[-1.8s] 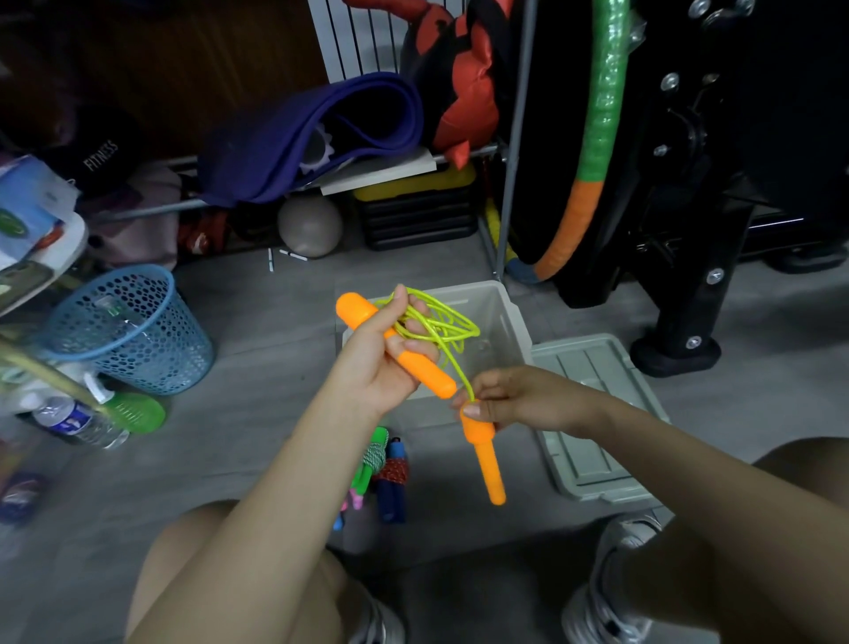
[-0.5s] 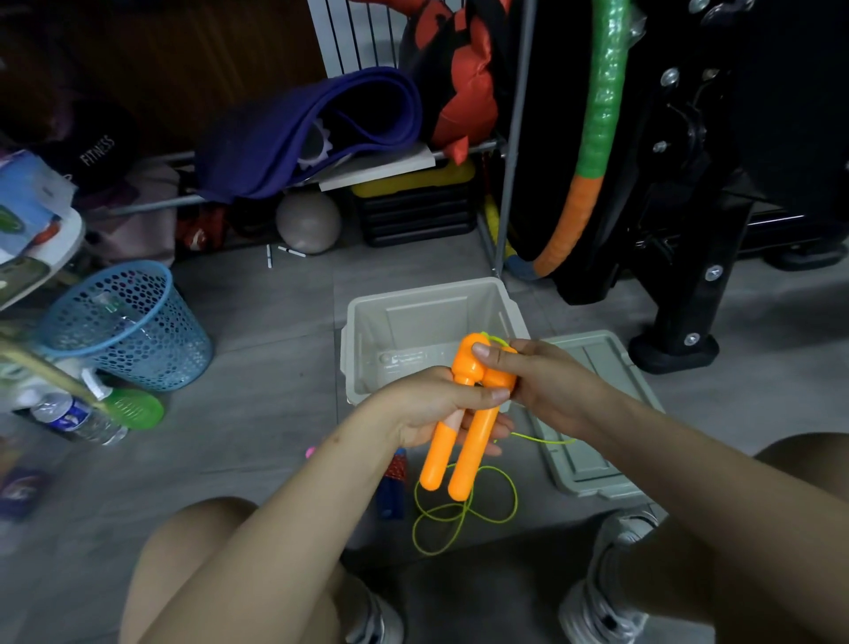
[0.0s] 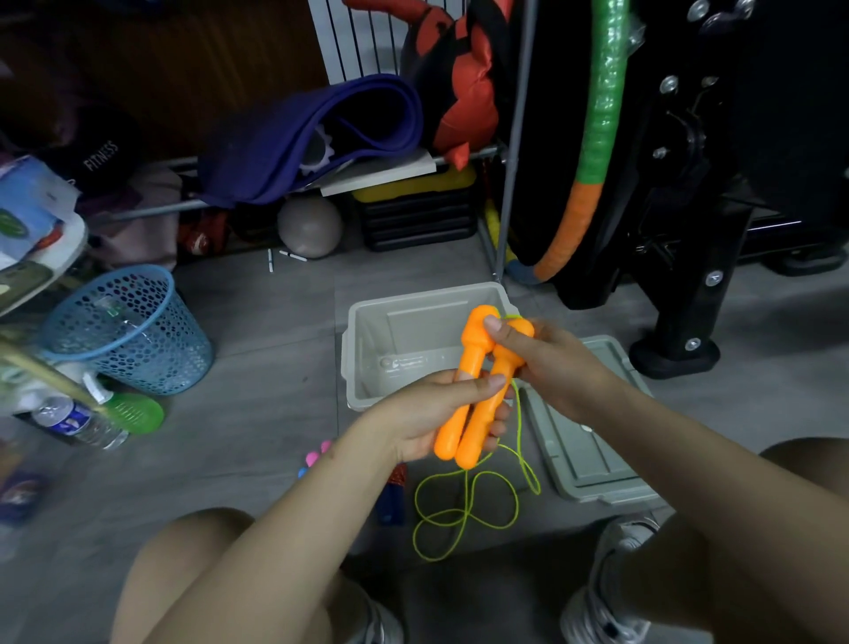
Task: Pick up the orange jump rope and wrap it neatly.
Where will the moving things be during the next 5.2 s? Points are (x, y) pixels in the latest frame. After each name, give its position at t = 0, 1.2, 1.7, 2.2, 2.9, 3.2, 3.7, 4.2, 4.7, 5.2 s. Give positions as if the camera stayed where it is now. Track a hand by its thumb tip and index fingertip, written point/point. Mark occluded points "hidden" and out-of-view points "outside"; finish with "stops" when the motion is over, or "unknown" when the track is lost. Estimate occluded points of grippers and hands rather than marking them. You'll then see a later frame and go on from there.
orange jump rope with yellow cord: (483, 385) (451, 347) (442, 348) (410, 339) (449, 381) (484, 438) (460, 386) (459, 366) (449, 340) (446, 335)
left hand: (507, 383)/(514, 400) (467, 337)/(482, 347) (459, 335)/(473, 343) (431, 320)/(445, 321) (479, 409)/(488, 401) (489, 465)/(502, 464) (475, 412)/(495, 406) (468, 375)/(468, 375) (455, 351)/(450, 354) (443, 329)/(461, 331)
right hand: (485, 313)/(492, 346) (488, 341)/(468, 326) (472, 352)/(463, 329) (459, 357)/(460, 365) (469, 362)/(470, 348) (465, 409)/(465, 390) (466, 364)/(459, 366) (456, 336)/(468, 352) (473, 341)/(455, 350) (459, 347)/(456, 343)

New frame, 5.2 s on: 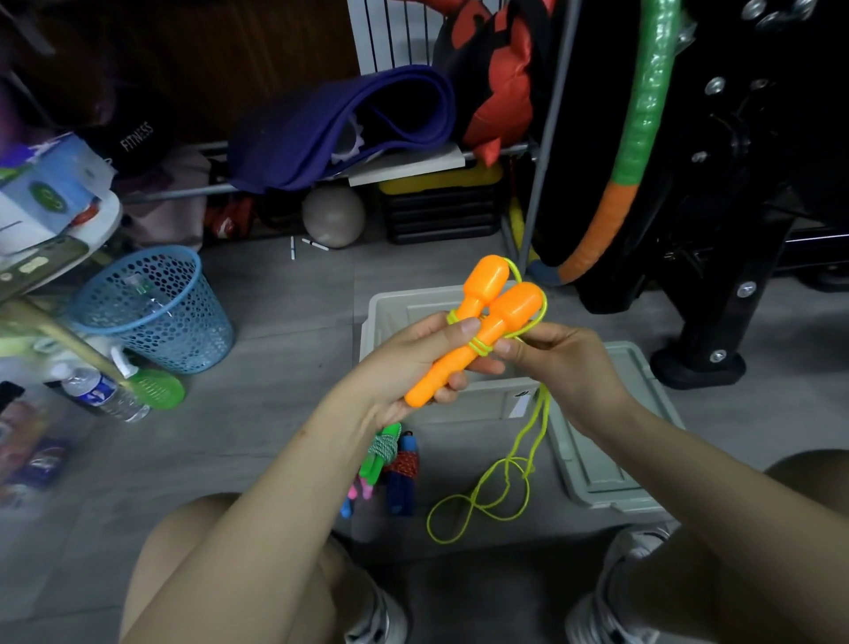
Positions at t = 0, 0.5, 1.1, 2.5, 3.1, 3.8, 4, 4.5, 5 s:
orange jump rope with yellow cord: (478, 329) (436, 316) (489, 403) (475, 333) (469, 341) (475, 381) (477, 370) (481, 372) (475, 338)
left hand: (477, 323)/(492, 326) (445, 322)/(447, 314) (490, 431)/(486, 396) (496, 336)/(477, 322) (485, 356)/(487, 331) (477, 415)/(491, 384) (482, 392)/(488, 364) (486, 380)/(482, 385) (476, 334)/(477, 345)
right hand: (490, 342)/(486, 338) (491, 363)/(473, 351) (489, 383)/(520, 352) (492, 340)/(479, 357) (501, 359)/(508, 350) (546, 313)/(474, 344) (504, 374)/(480, 351) (496, 378)/(490, 354) (495, 358)/(505, 363)

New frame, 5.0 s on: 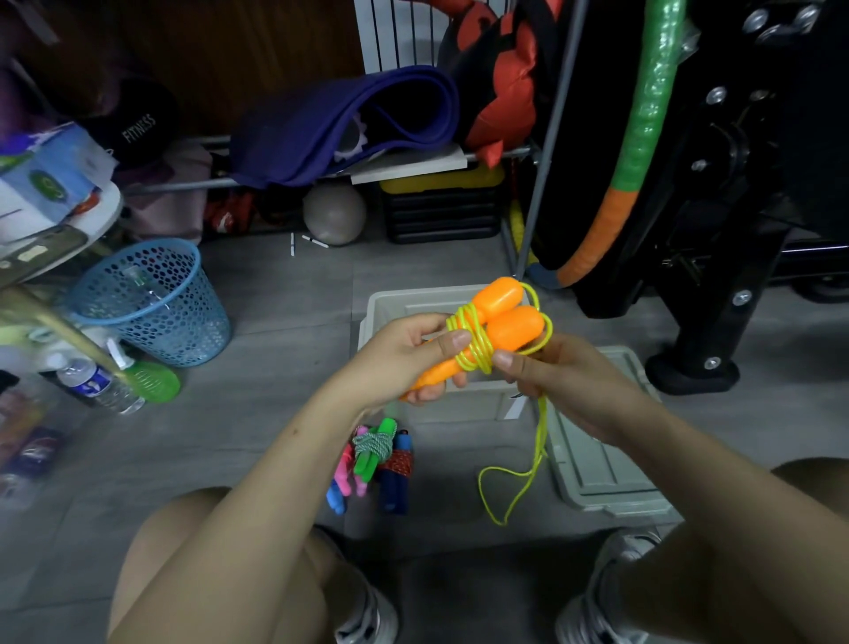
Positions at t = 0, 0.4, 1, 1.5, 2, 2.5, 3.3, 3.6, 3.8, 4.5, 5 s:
orange jump rope with yellow cord: (474, 337) (477, 331) (478, 374) (483, 418) (474, 384) (488, 363) (491, 349) (467, 331) (460, 326) (486, 373) (511, 400)
left hand: (475, 334)/(475, 344) (468, 331)/(481, 338) (477, 382)/(487, 366) (465, 419)/(496, 395) (468, 379)/(492, 359) (478, 361)/(487, 312) (480, 344)/(487, 302) (464, 331)/(459, 285) (453, 322)/(441, 283) (492, 382)/(500, 320) (514, 419)/(510, 331)
right hand: (493, 358)/(502, 363) (497, 333)/(522, 381) (485, 375)/(505, 357) (487, 392)/(489, 372) (489, 351)/(471, 348) (558, 304)/(474, 308) (504, 332)/(475, 331) (485, 351)/(485, 400) (476, 389)/(468, 398) (492, 374)/(502, 363) (489, 382)/(505, 356)

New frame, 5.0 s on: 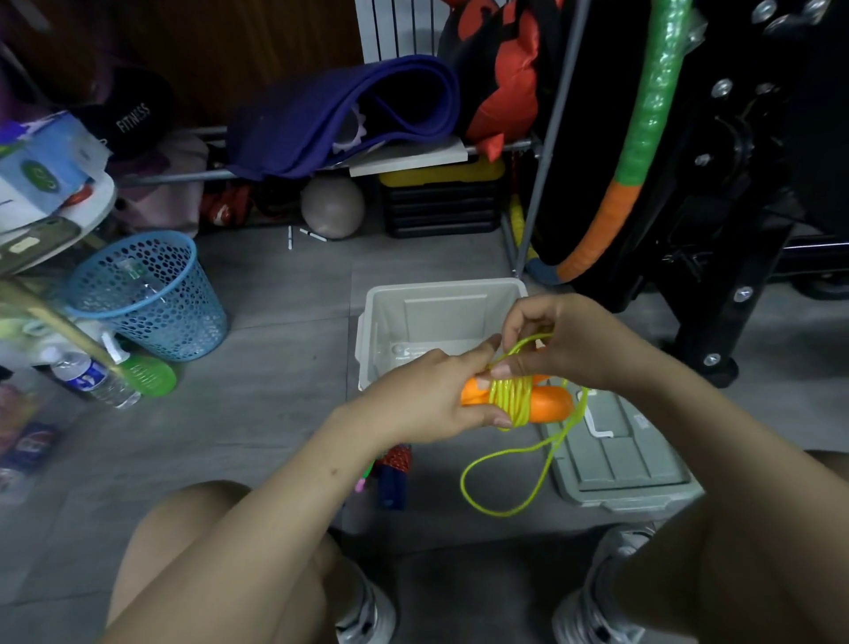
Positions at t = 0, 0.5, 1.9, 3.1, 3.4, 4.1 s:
orange jump rope with yellow cord: (512, 397) (477, 377) (464, 324) (514, 397) (507, 381) (481, 366)
left hand: (515, 416)/(512, 327) (469, 403)/(491, 358) (454, 323)/(462, 315) (508, 408)/(511, 330) (495, 390)/(507, 325) (469, 368)/(485, 324)
right hand: (490, 378)/(506, 352) (520, 324)/(470, 338) (462, 372)/(483, 406) (486, 354)/(494, 351) (525, 313)/(474, 349) (547, 360)/(467, 343)

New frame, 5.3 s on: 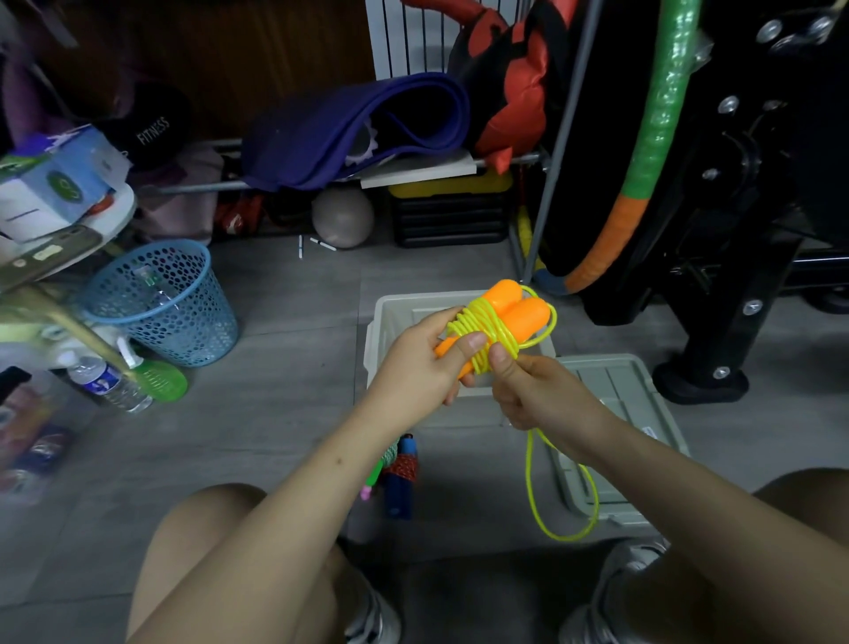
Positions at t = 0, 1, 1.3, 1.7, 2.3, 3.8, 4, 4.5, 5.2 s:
orange jump rope with yellow cord: (487, 332) (540, 437) (506, 389) (484, 344) (483, 333) (488, 320) (498, 321) (491, 360) (501, 360)
left hand: (474, 330)/(477, 312) (535, 476)/(543, 432) (508, 424)/(511, 351) (480, 354)/(479, 294) (487, 333)/(478, 301) (470, 317)/(458, 284) (476, 312)/(474, 288) (481, 350)/(478, 341) (477, 314)/(474, 317)
right hand: (488, 342)/(492, 388) (503, 378)/(530, 362) (553, 318)/(526, 342) (557, 297)/(542, 360) (494, 346)/(493, 375) (503, 314)/(493, 295) (511, 314)/(505, 295) (494, 345)/(488, 331) (503, 321)/(494, 326)

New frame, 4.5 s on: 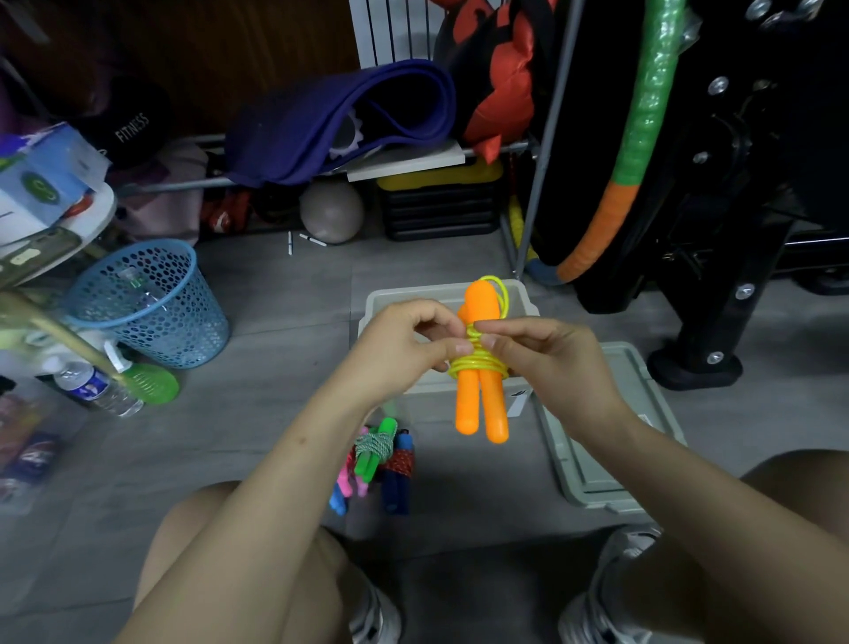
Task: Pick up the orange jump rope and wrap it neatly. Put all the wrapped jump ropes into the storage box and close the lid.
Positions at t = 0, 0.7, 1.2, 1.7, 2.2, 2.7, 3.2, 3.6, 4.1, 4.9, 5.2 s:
orange jump rope with yellow cord: (480, 355) (490, 354) (492, 362) (486, 349) (485, 325) (479, 328) (435, 353) (381, 386) (393, 445) (391, 456) (376, 421)
green jump rope with green-white cord: (374, 446) (374, 446) (374, 446) (374, 446) (374, 446) (374, 446) (374, 446) (374, 446) (374, 446) (313, 380) (279, 353)
left hand: (470, 345)/(466, 335) (465, 308)/(461, 311) (481, 320)/(487, 332) (474, 327)/(482, 318) (485, 339)/(483, 340) (494, 337)/(481, 341) (428, 356)/(427, 336) (365, 373)/(375, 367) (343, 439)/(348, 441) (345, 453)/(340, 455) (330, 430)/(328, 437)
right hand: (483, 338)/(477, 325) (492, 315)/(482, 320) (486, 331)/(492, 330) (490, 315)/(500, 324) (490, 318)/(509, 303) (488, 317)/(479, 296) (450, 343)/(436, 339) (379, 362)/(379, 369) (392, 435)/(394, 434) (394, 452)/(389, 445) (384, 413)/(375, 406)

